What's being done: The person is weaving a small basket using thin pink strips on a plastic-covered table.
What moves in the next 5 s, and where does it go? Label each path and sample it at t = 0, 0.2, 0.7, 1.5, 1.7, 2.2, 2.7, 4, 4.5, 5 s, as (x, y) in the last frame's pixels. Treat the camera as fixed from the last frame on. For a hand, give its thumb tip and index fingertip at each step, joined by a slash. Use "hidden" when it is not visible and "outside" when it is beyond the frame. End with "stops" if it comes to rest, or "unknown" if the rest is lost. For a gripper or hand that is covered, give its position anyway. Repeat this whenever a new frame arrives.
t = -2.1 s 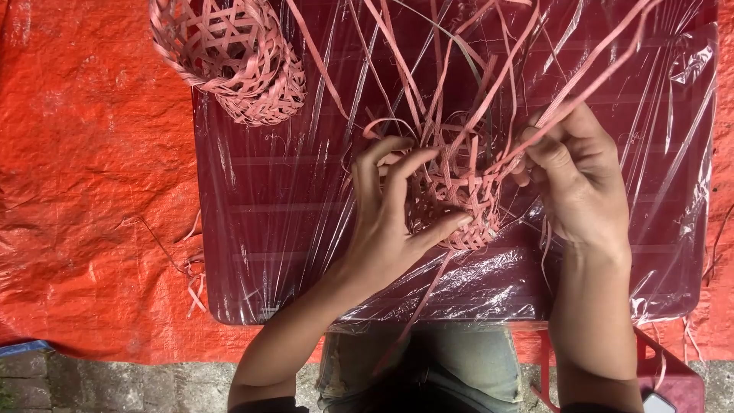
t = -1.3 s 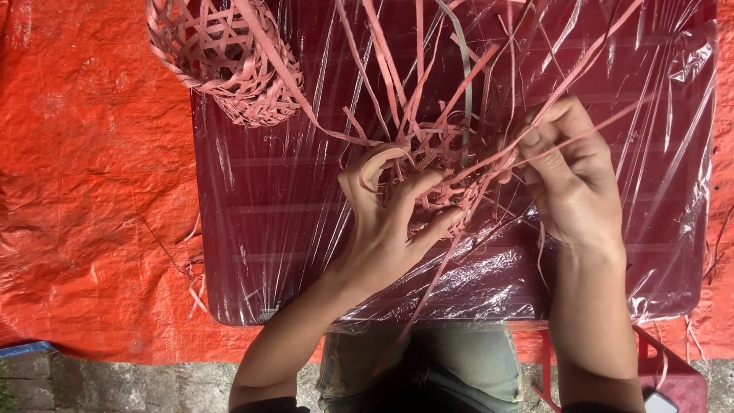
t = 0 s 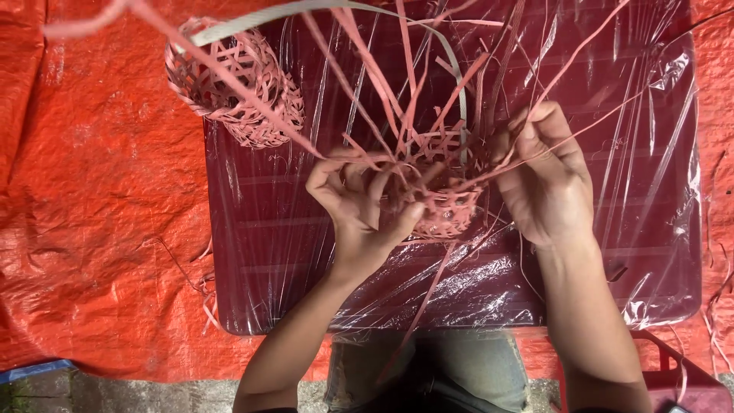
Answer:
partly woven pink basket with long loose ends: (436, 195) (456, 205) (460, 244) (407, 201) (405, 200) (398, 197) (400, 187) (398, 183) (408, 185) (416, 185)
long thin pink strip: hidden hidden hidden hidden hidden (502, 180) (527, 172) (516, 175) (538, 142) (565, 103)
left hand: (422, 208)/(345, 162) (408, 197)/(390, 161) (418, 237)/(434, 181) (416, 207)/(379, 143) (422, 206)/(379, 153) (400, 196)/(353, 131) (431, 207)/(347, 133) (426, 197)/(335, 131) (438, 199)/(346, 137) (443, 204)/(363, 137)
right hand: (519, 134)/(523, 129) (535, 132)/(539, 120) (514, 131)/(503, 130) (567, 120)/(549, 107) (531, 130)/(539, 122) (526, 178)/(513, 150) (482, 179)/(486, 182) (487, 175)/(494, 172) (475, 198)/(463, 156) (491, 197)/(477, 175)

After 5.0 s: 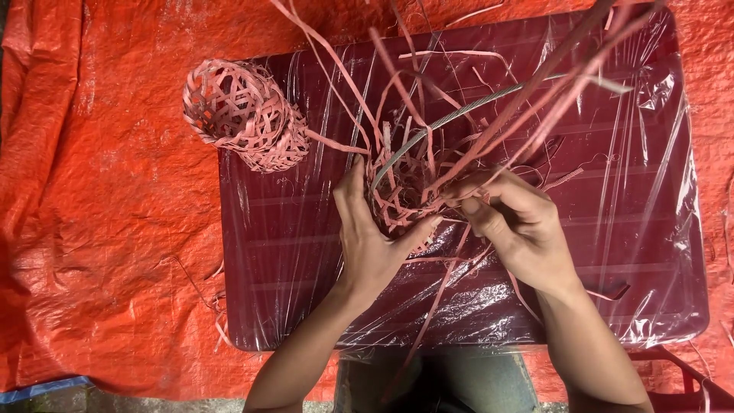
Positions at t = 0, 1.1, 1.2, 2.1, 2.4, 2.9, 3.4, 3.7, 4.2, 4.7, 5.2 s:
partly woven pink basket with long loose ends: (407, 204) (363, 194) (360, 194) (369, 203) (368, 202) (368, 200) (360, 202) (358, 202) (365, 202) stops
long thin pink strip: (545, 126) (529, 165) (503, 150) stops
narrow pink strip: hidden hidden hidden (507, 192) (499, 167) (504, 207) (510, 195) stops
bunch of curled pink strip scraps: hidden (462, 115) (462, 115) (462, 115) (462, 115) (462, 115) (462, 115) (462, 115) (462, 115) (476, 137) (488, 129)
left hand: (435, 222)/(359, 161) (359, 210)/(272, 171) (356, 208)/(268, 171) (385, 196)/(302, 152) (381, 203)/(292, 157) (369, 201)/(281, 160) (363, 209)/(268, 167) (360, 211)/(265, 174) (366, 211)/(275, 177) (354, 210)/(260, 183) (361, 209)/(275, 172)
right hand: (476, 215)/(462, 195) (496, 219)/(514, 188) (482, 225)/(504, 204) (581, 186)/(569, 192) (515, 174)/(515, 180) (536, 199)/(492, 193) (460, 186)/(462, 178) (448, 196)/(443, 193) (523, 169)/(497, 148) (484, 143)/(492, 131) (503, 156)/(505, 152)

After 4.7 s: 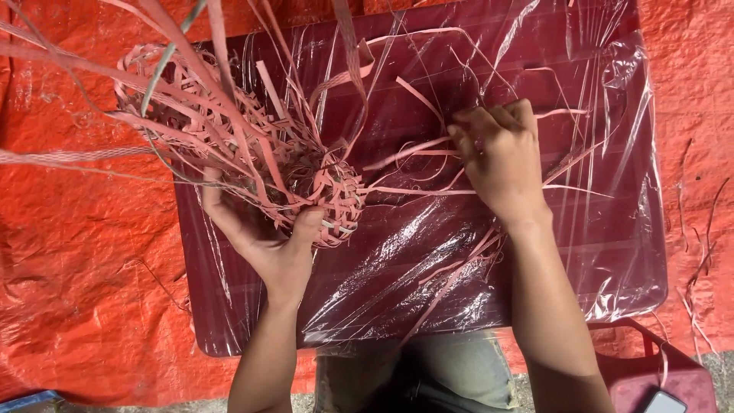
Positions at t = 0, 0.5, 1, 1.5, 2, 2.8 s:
bunch of curled pink strip scraps: (442, 124) (452, 116) (651, 92) (581, 89) (518, 112) (473, 115)
left hand: (317, 208)/(207, 185) (322, 207)/(223, 172) (323, 204)/(220, 176) (320, 198)/(224, 195) (332, 214)/(220, 172) (319, 214)/(208, 181)
right hand: (451, 130)/(458, 117) (469, 144)/(471, 140) (687, 128)/(667, 43) (566, 87)/(562, 102) (515, 99)/(560, 92) (465, 137)/(473, 141)

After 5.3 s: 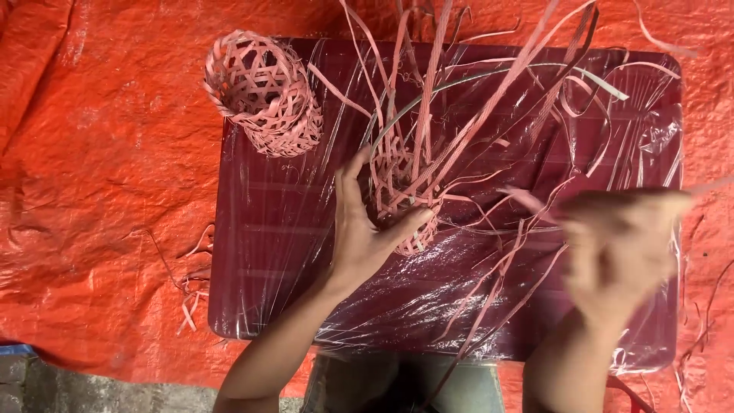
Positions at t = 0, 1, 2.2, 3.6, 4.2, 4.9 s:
partly woven pink basket with long loose ends: (404, 204) (414, 210) (418, 219) (405, 226) (411, 235) (405, 235)
left hand: (425, 217)/(362, 149) (440, 231)/(369, 163) (450, 238)/(376, 182) (411, 219)/(403, 210) (416, 220)/(400, 215) (414, 223)/(415, 209)
right hand: (593, 231)/(602, 238) (500, 226)/(503, 241) (473, 219)/(465, 203) (463, 222)/(441, 204) (461, 221)/(442, 201) (469, 209)/(450, 192)

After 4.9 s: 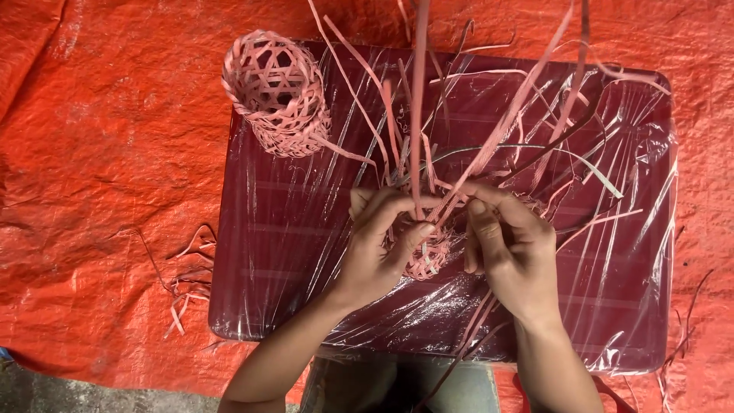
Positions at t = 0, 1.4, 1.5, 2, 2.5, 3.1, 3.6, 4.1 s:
partly woven pink basket with long loose ends: (420, 235) (426, 235) (426, 233) (428, 238) (436, 222) (438, 225) (438, 226) (433, 229)
left hand: (430, 223)/(431, 210) (427, 217)/(417, 200) (427, 217)/(416, 200) (437, 226)/(428, 197) (448, 252)/(440, 185) (448, 248)/(438, 184) (442, 243)/(442, 191) (442, 251)/(431, 195)
right hand: (482, 211)/(463, 194) (465, 224)/(449, 211) (464, 223)/(449, 211) (470, 226)/(457, 220) (484, 203)/(473, 193) (488, 200)/(476, 200) (485, 202)/(473, 200) (464, 205)/(465, 195)

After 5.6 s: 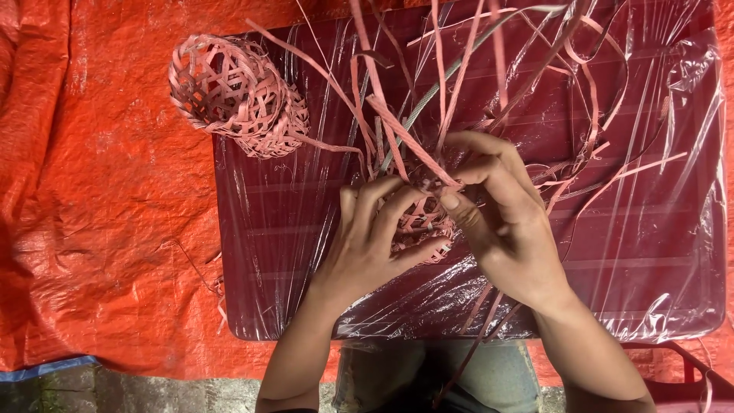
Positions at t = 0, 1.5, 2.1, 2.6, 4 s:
partly woven pink basket with long loose ends: (422, 220) (413, 231) (414, 230) (412, 231) (389, 227)
left hand: (445, 251)/(417, 186) (411, 214)/(415, 202) (414, 212)/(401, 190) (410, 212)/(406, 181) (353, 197)/(322, 153)
right hand: (445, 199)/(444, 186) (437, 202)/(439, 192) (421, 205)/(424, 190) (424, 205)/(454, 175) (439, 202)/(431, 193)

